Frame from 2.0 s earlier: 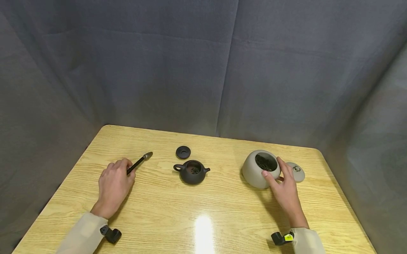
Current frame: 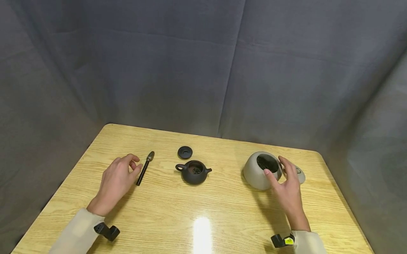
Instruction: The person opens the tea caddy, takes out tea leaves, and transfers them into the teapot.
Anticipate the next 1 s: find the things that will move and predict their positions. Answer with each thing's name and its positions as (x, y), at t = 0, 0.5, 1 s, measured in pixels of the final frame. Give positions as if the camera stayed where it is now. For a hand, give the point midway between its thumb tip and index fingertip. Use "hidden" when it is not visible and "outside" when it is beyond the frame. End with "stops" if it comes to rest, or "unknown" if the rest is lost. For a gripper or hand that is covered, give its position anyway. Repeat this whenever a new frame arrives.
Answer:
left hand: (145, 162) (166, 153) (186, 148)
right hand: (268, 161) (236, 159) (215, 163)

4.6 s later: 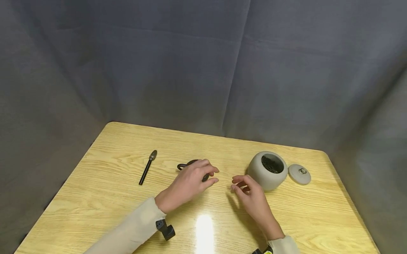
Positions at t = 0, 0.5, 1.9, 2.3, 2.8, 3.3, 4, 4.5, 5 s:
gray tea caddy lid with ring pull: (300, 174) (300, 174) (298, 174) (299, 174) (297, 173) (299, 157) (276, 160) (272, 162) (271, 162)
left hand: (218, 174) (237, 175) (266, 163) (266, 163) unknown
right hand: (231, 180) (271, 186) (298, 168) (298, 173) (298, 166) (301, 151) (277, 153) (272, 154) (270, 157)

